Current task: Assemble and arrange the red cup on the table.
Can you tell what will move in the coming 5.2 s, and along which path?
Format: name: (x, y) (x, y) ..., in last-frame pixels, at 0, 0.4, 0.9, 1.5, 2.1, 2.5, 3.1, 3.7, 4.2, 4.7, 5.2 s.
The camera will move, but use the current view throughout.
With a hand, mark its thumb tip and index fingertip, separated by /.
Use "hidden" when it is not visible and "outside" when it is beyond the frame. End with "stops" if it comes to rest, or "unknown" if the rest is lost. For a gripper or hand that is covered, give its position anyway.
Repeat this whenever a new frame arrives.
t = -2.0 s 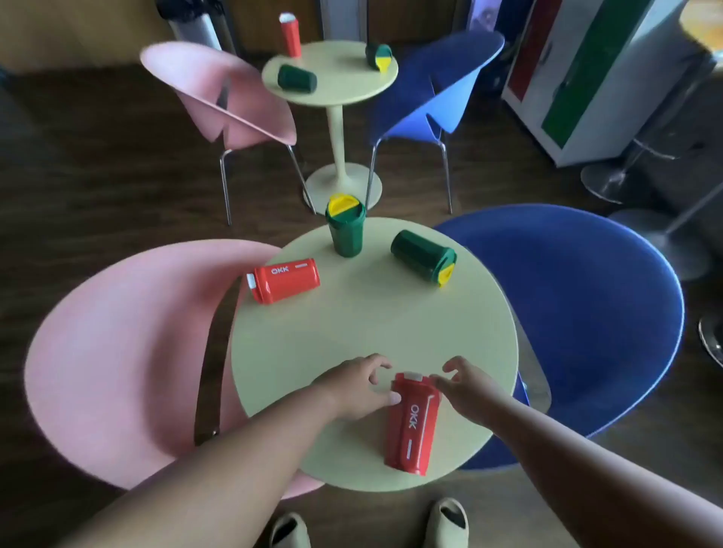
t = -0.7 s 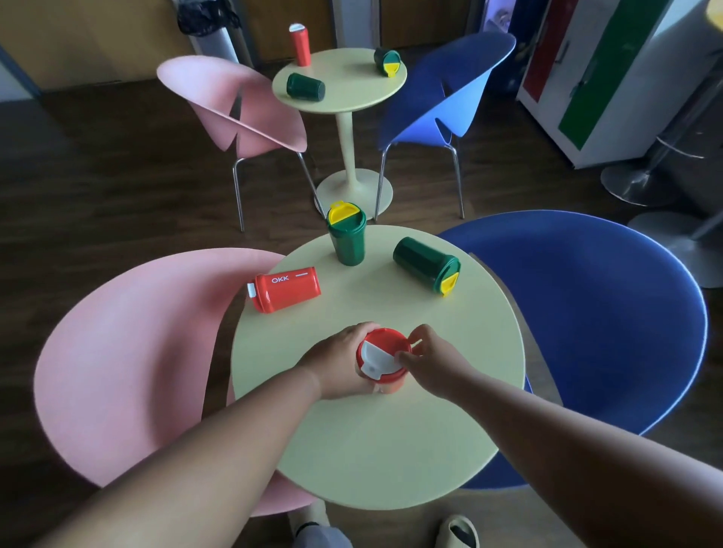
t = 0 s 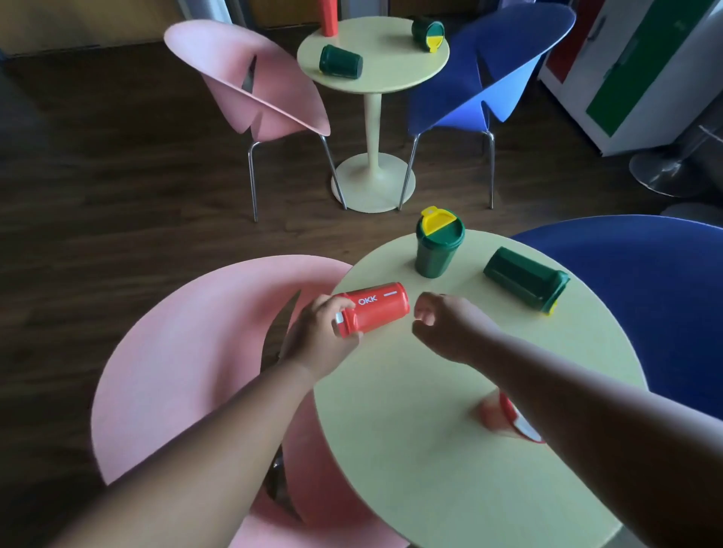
red cup with white flip lid: (371, 308) (360, 307) (383, 318) (461, 354) stops
green cup with yellow flip lid: (526, 280) (526, 280) (526, 280) (526, 280) (526, 280) (528, 278) (563, 339) (555, 343) (558, 352) stops
green cup with yellow flip lid: (437, 242) (437, 242) (437, 242) (437, 242) (437, 242) (437, 242) (437, 242) (437, 242) (438, 240) (440, 252) (472, 295)
left hand: (357, 336)/(353, 308) (354, 338)/(339, 289) (391, 353)/(383, 295) (472, 381)/(458, 321) (563, 303)/(533, 274) (572, 301)/(521, 259) (575, 315)/(550, 311) (549, 302)/(531, 304) (451, 243)/(435, 204) (462, 266)/(439, 215) (511, 309)/(465, 269)
right hand: (419, 320)/(416, 313) (358, 314)/(359, 292) (382, 315)/(398, 309) (460, 346)/(461, 340) (589, 277)/(583, 273) (563, 275)/(549, 273) (585, 314)/(578, 327) (574, 322)/(572, 329) (483, 234)/(481, 237) (462, 246)/(461, 246) (500, 289)/(493, 287)

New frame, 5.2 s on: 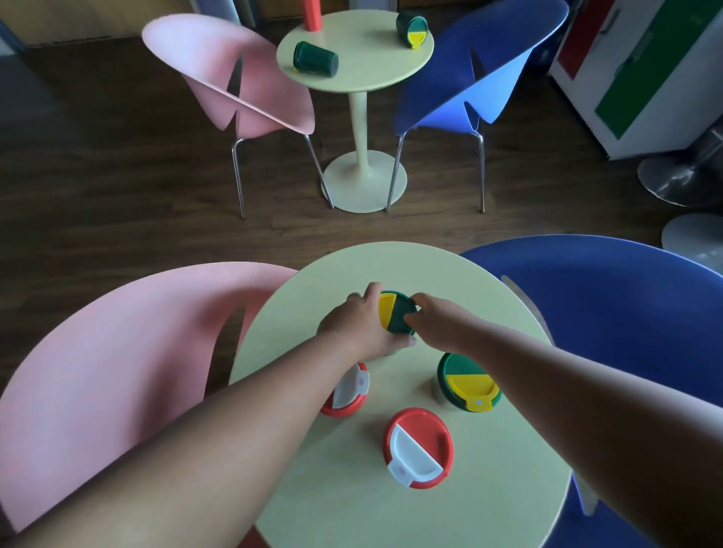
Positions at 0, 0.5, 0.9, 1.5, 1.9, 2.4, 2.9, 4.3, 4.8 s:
red cup with white flip lid: (343, 388) (343, 388) (341, 384) (362, 380) (362, 376) (362, 373) (371, 371) stops
green cup with yellow flip lid: (468, 381) (468, 381) (468, 381) (468, 381) (468, 381) (468, 381) (468, 381) (440, 342) (441, 341)
left hand: (414, 338)/(380, 290) (395, 331)/(361, 276) (372, 388)/(334, 342) (371, 420)/(368, 344) (385, 403)/(355, 338) (377, 399)/(359, 332) (378, 398)/(372, 325) (390, 386)/(355, 336) (399, 390)/(367, 333)
right hand: (410, 314)/(410, 310) (401, 313)/(410, 299) (375, 333)/(377, 286) (393, 336)/(390, 294) (390, 328)/(385, 284) (366, 339)/(367, 287) (370, 324)/(383, 281) (442, 374)/(429, 308) (439, 374)/(432, 303)

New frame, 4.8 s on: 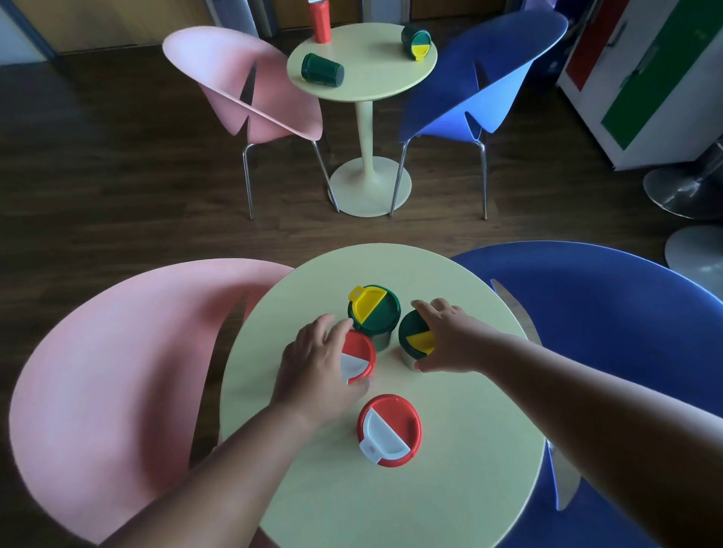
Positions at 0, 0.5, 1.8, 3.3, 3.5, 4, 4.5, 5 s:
red cup with white flip lid: (389, 429) (397, 432) (401, 387) (401, 387) (403, 386) stops
left hand: (374, 377)/(349, 324) (407, 473)/(402, 401) (366, 351)/(334, 310) (383, 369)/(361, 322) (413, 411)/(396, 351) (415, 419)/(400, 348) (419, 413)/(402, 334) (410, 405)/(405, 329)
right hand: (415, 365)/(413, 300) (423, 369)/(426, 300) (403, 352)/(426, 307) (416, 348)/(435, 298) (411, 347)/(441, 309) (423, 359)/(417, 304) (422, 356)/(429, 304) (425, 356)/(429, 297)

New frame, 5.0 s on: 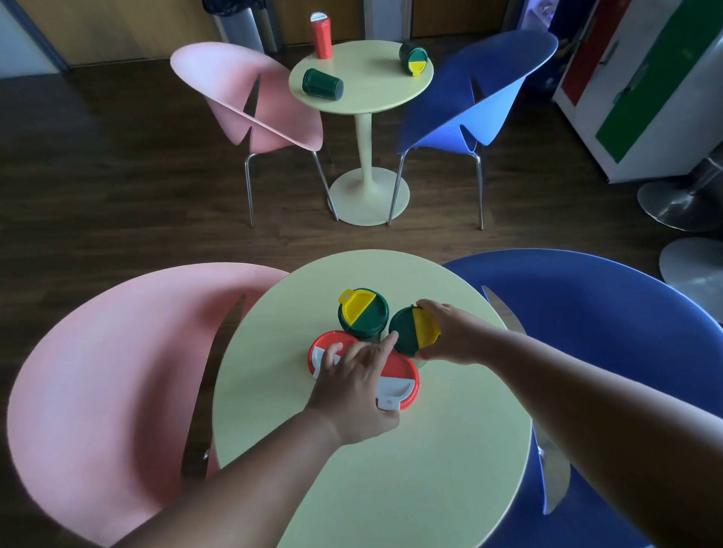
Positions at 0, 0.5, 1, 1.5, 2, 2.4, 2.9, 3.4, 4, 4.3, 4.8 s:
left hand: (395, 403)/(391, 329) (414, 394)/(381, 325) (380, 329)/(358, 283) (364, 331)/(373, 281) (363, 324)/(369, 276) (362, 323)/(370, 276) (364, 326)/(369, 275) (352, 358)/(325, 315) (351, 385)/(329, 316) stops
right hand: (412, 356)/(417, 300) (414, 354)/(417, 296) (409, 337)/(428, 306) (415, 330)/(428, 301) (416, 320)/(426, 296) (417, 318)/(428, 295) (413, 322)/(427, 296) (416, 348)/(434, 318) (375, 408)/(407, 370) (383, 409)/(409, 361) (387, 402)/(408, 357)

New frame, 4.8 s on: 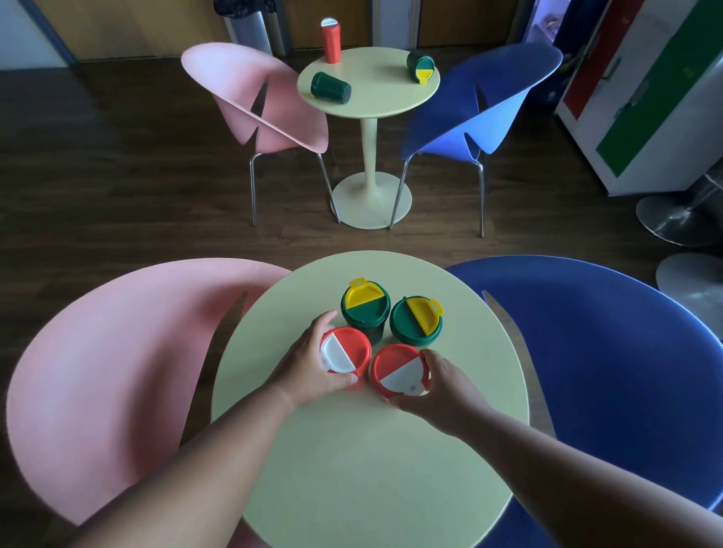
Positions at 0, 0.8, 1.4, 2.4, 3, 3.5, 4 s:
right hand: (388, 398)/(409, 356) (387, 398)/(414, 357) (397, 372)/(421, 346) (419, 325)/(432, 301) (419, 326)/(448, 315) (397, 370)/(411, 369) (399, 365)/(411, 367)

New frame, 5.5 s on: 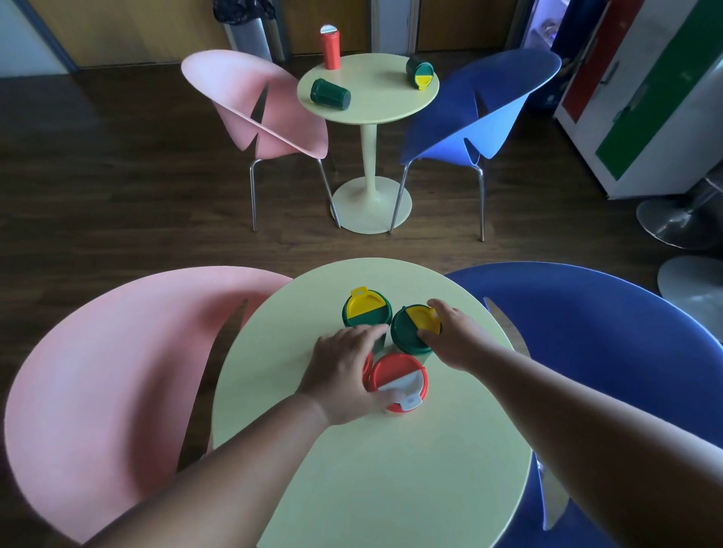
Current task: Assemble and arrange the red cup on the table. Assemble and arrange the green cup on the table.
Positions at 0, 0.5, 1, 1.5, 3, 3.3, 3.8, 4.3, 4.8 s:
red cup with white flip lid: (363, 364) (348, 358) (346, 367) (346, 367) hidden hidden hidden hidden hidden
left hand: (396, 385)/(377, 325) (364, 375)/(345, 319) (377, 334)/(361, 280) (325, 327)/(315, 301) outside outside outside (94, 104)/(99, 103) (230, 58)/(240, 58)
right hand: (422, 327)/(430, 297) (421, 328)/(430, 299) (425, 329)/(435, 296) (403, 309)/(406, 293) outside outside outside (118, 108)/(128, 111) (242, 69)/(252, 75)

